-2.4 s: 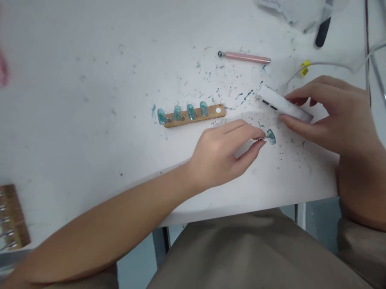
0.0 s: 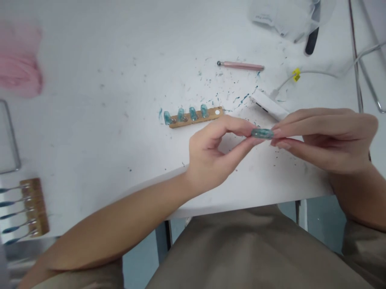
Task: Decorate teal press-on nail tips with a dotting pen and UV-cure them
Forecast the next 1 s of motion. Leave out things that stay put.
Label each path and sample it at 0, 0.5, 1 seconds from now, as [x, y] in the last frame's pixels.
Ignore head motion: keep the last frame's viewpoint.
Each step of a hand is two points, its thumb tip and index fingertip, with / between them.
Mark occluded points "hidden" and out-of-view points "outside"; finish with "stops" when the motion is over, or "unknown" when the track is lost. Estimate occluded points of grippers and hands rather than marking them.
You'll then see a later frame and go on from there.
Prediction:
teal nail tip on metal stand: [262, 133] [261, 121] [274, 116]
left hand: [265, 142]/[261, 133] [264, 133]/[257, 129] [269, 150]/[274, 126]
right hand: [272, 144]/[264, 143] [262, 136]/[258, 136] [265, 126]/[272, 124]

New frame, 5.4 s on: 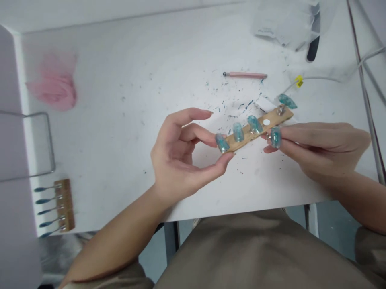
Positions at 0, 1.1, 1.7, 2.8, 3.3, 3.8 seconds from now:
teal nail tip on metal stand: [287, 102] [226, 99] stops
teal nail tip on metal stand: [275, 137] [275, 140] [271, 140] [230, 135] [215, 123] [207, 120]
wooden holder with teal nail tips: [256, 130] [206, 112] [198, 115] stops
pink dotting pen: [245, 75] [245, 75] [245, 75] [245, 75] [245, 75] [230, 43]
left hand: [241, 164]/[215, 117] [192, 131]/[177, 96] [223, 134]/[222, 126] [245, 151]/[231, 143] [222, 128]/[220, 126] [215, 127]/[215, 123]
right hand: [271, 139]/[266, 140] [273, 143]/[269, 138] [265, 140]/[266, 144] [244, 146]/[238, 141] unknown

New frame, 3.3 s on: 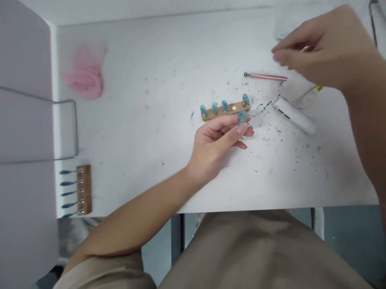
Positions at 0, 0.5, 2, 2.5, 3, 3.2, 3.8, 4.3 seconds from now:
teal nail tip on metal stand: [242, 118] [235, 115] [242, 129] stops
pink dotting pen: [265, 77] [278, 42] [254, 146] [261, 140] [262, 141] [256, 145] [261, 140] [256, 144]
left hand: [251, 123]/[244, 122] [245, 121]/[240, 118] [252, 138]/[248, 133] [252, 136]/[251, 129] stops

